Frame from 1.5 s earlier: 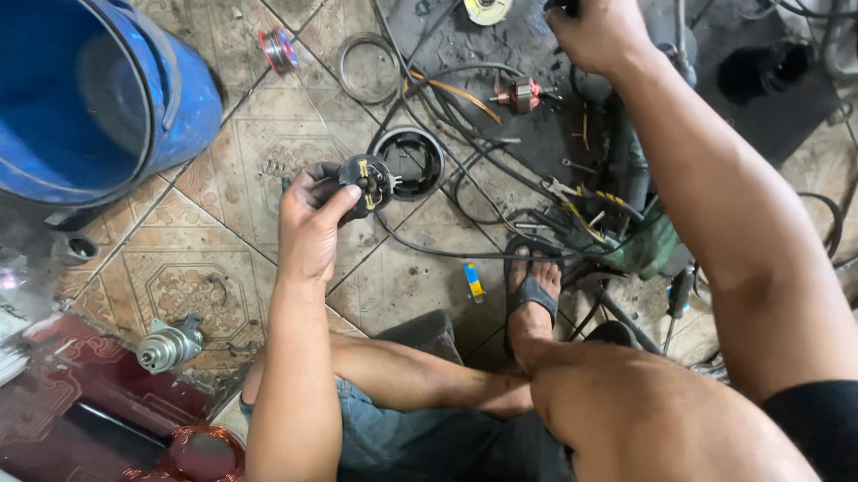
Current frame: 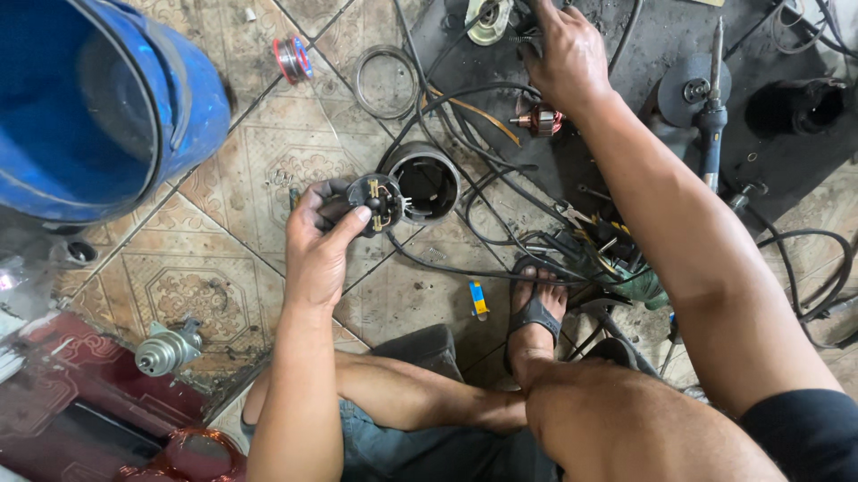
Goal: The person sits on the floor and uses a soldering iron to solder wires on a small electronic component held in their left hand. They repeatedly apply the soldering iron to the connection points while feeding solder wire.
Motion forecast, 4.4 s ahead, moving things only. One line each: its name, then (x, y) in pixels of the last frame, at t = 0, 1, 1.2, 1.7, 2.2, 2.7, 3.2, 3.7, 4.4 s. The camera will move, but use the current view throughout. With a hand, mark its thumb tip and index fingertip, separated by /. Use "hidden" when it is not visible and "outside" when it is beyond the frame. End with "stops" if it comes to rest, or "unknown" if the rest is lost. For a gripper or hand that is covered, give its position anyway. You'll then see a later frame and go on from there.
round black motor brush holder: (377, 202) (417, 247) (435, 257) (449, 253) (456, 257) (448, 265) (459, 261) (469, 258) (467, 255)
small metal coil spring: hidden (504, 227) (495, 249) hidden hidden hidden hidden hidden hidden
left hand: (366, 211)/(347, 188) (400, 244)/(407, 220) (426, 279)/(426, 235) (445, 282)/(439, 239) (455, 283)/(450, 243) (462, 288)/(449, 246) (449, 278)/(451, 247) (457, 277)/(455, 246) (446, 275)/(442, 246)
right hand: (523, 48)/outside (512, 229)/(509, 216) (500, 260)/(500, 237) (477, 254)/(486, 237) (475, 264)/(476, 266) (479, 266)/(477, 259) (473, 275)/(465, 259) (476, 293)/(475, 284) (496, 270)/(491, 260)

